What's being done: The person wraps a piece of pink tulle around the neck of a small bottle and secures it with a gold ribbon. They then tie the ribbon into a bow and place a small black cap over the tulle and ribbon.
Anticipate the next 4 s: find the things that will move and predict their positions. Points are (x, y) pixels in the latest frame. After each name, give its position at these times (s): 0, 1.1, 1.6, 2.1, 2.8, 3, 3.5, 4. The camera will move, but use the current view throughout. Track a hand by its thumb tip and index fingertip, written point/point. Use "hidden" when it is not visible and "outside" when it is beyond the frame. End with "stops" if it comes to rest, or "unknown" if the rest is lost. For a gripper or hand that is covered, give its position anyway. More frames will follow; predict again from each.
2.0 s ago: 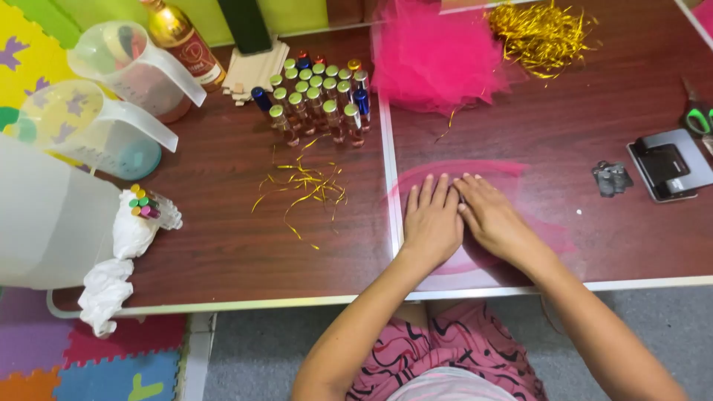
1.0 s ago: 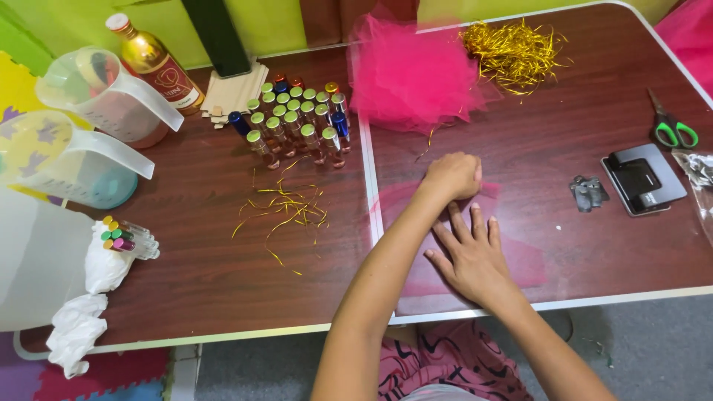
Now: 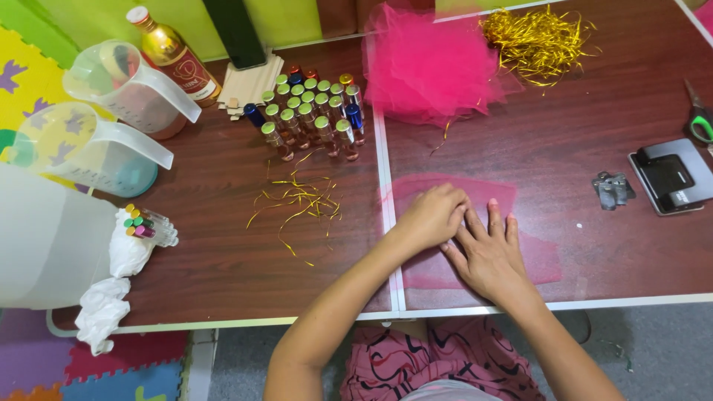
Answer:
pink tulle sheet: (474, 232) (458, 222) (455, 217) (462, 223) (459, 218) stops
left hand: (465, 209)/(463, 208) (440, 228)/(426, 188) (431, 199)/(424, 171) (429, 195)/(419, 164) (464, 264)/(453, 218) (466, 245)/(453, 202) (408, 184)/(412, 165) (330, 169)/(335, 154)
right hand: (441, 247)/(447, 219) (461, 183)/(472, 157) (468, 206)/(463, 184) (435, 333)/(412, 303) (463, 225)/(474, 187) (472, 205)/(482, 170) (439, 171)/(441, 142) (346, 149)/(343, 120)

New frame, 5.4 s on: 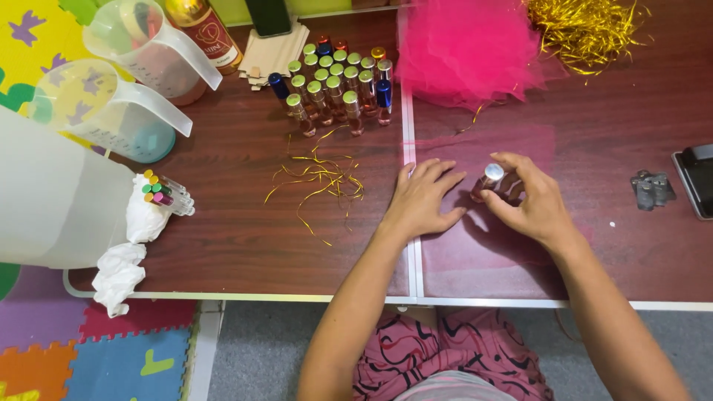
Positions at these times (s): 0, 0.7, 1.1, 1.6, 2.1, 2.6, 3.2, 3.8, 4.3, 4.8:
pink tulle sheet: (485, 206) (485, 206) (485, 206) (483, 208) (490, 205) (472, 199) (475, 188) (477, 189) (472, 184) (471, 180)
left hand: (461, 215)/(464, 178) (469, 222)/(464, 175) (427, 161)/(422, 139) (409, 150)/(411, 147) (452, 141)/(450, 139) (495, 151)/(497, 143) (486, 152)/(492, 139) (489, 154)/(499, 143) (436, 243)/(406, 189) (448, 189)/(450, 185)
right hand: (487, 195)/(496, 155) (484, 200)/(489, 171) (560, 210)/(573, 189) (566, 249)/(574, 250) (574, 193)/(594, 177) (505, 140)/(514, 120) (513, 129)/(529, 93) (483, 189)/(479, 179) (479, 183)/(476, 172) (482, 179)/(482, 168)

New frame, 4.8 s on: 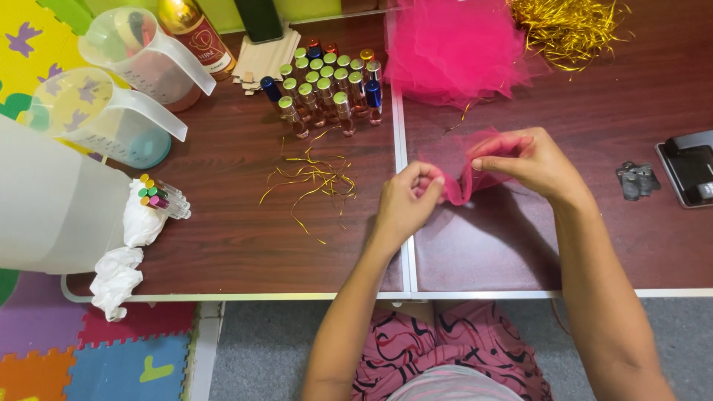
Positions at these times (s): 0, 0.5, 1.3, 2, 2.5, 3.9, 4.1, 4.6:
pink tulle sheet: (460, 173) (467, 171) (459, 163) (476, 169) (477, 170) (484, 160) (483, 161) (490, 166)
small silver-capped glass bottle: (461, 186) (461, 186) (461, 186) (461, 186) (457, 182) (485, 166) (484, 167) (495, 169)
left hand: (439, 182)/(441, 178) (462, 162)/(465, 151) (467, 196)/(427, 127) (465, 170)/(463, 144) (473, 170)/(471, 153) (489, 166)/(492, 152) (491, 166)/(495, 144) (492, 165)/(495, 158)
right hand: (471, 172)/(470, 161) (466, 176)/(464, 164) (463, 174)/(463, 165) (467, 166)/(466, 155) (468, 161)/(465, 138) (502, 156)/(502, 143) (497, 155)/(498, 140) (511, 199)/(522, 120)

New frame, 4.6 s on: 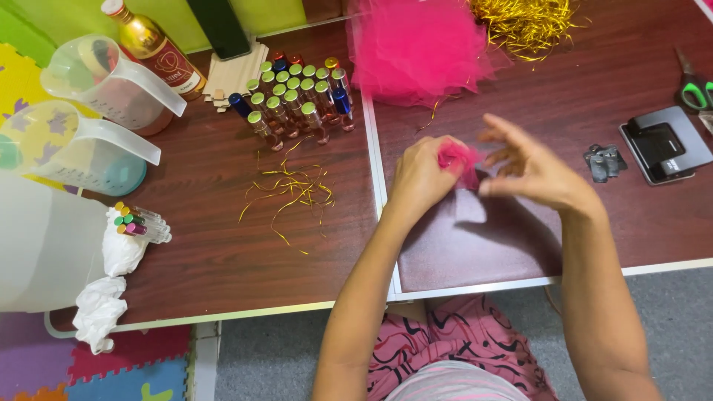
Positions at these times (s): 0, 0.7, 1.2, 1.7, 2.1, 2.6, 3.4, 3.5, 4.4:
pink tulle sheet: (459, 163) (465, 161) (460, 159) (466, 156) (462, 153) (458, 147) (444, 159) (443, 159) (450, 149)
left hand: (462, 161)/(465, 154) (458, 162)/(459, 160) (455, 159)/(454, 145) (456, 163)/(457, 153) (453, 160)/(453, 143) (448, 160)/(452, 127) (428, 172)/(419, 136) (425, 169)/(426, 146) (442, 160)/(441, 138)
right hand: (484, 193)/(487, 114) (469, 168)/(465, 149) (463, 165)/(460, 144) (466, 170)/(462, 158) (458, 166)/(457, 155) (448, 162)/(447, 148) (447, 159)/(443, 147) (447, 158)/(445, 146) (445, 155)/(446, 139)

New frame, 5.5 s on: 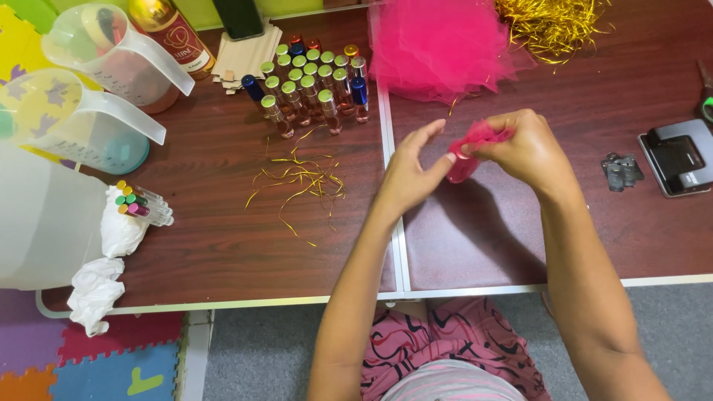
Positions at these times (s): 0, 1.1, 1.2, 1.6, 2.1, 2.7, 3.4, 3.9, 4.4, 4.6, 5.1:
pink tulle sheet: (468, 151) (477, 143) (477, 144) (475, 152) (464, 145) (459, 144) (438, 133) (439, 136) (443, 131) (438, 133) (453, 142)
thin gold ribbon: hidden hidden hidden hidden hidden hidden hidden (326, 185) (422, 93) (504, 100) (455, 114)
left hand: (452, 158)/(444, 121) (479, 165)/(474, 146) (477, 165)/(476, 145) (483, 178)/(479, 147) (470, 158)/(479, 145) (461, 152)/(469, 150) (441, 143)/(445, 132) (442, 146)/(440, 148) (443, 142)/(449, 130) (439, 144)/(446, 129) (453, 149)/(459, 129)
right hand: (463, 152)/(460, 142) (469, 154)/(463, 144) (468, 156)/(464, 145) (464, 155)/(464, 145) (464, 147)/(461, 123) (455, 174)/(461, 157) (467, 163)/(470, 166) (331, 178)/(337, 168) (438, 59)/(432, 57) (504, 63)/(502, 65) (462, 125)/(457, 117)

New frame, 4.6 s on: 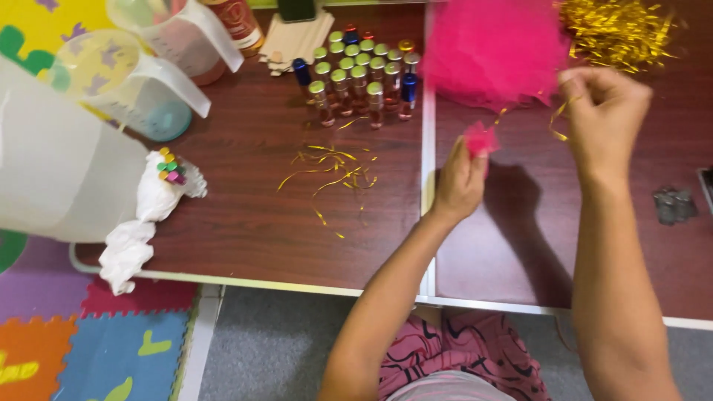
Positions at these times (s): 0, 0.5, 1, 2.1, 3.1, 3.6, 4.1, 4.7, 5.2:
pink tulle sheet: (480, 140) (496, 152) (481, 141) (481, 139) (486, 138) (485, 139) (489, 134) (489, 142) (484, 144)
thin gold ribbon: (557, 115) (501, 123) (495, 150) (477, 164) (482, 161) hidden hidden (479, 158) (474, 158)
left hand: (481, 151)/(489, 138) (495, 159)/(504, 139) (484, 153)/(490, 150) (480, 148)/(480, 151) (487, 150)/(485, 159) (490, 147)/(489, 155) (492, 143)/(488, 150) (471, 157)/(484, 154) (470, 153)/(475, 143)
right hand: (564, 76)/(561, 78) (506, 135)/(503, 126) (498, 146)/(494, 136) (477, 175)/(486, 173) (483, 169)/(480, 173) (484, 164)/(482, 169) (487, 161)/(483, 165) (493, 153)/(490, 152) (481, 159)/(480, 162)

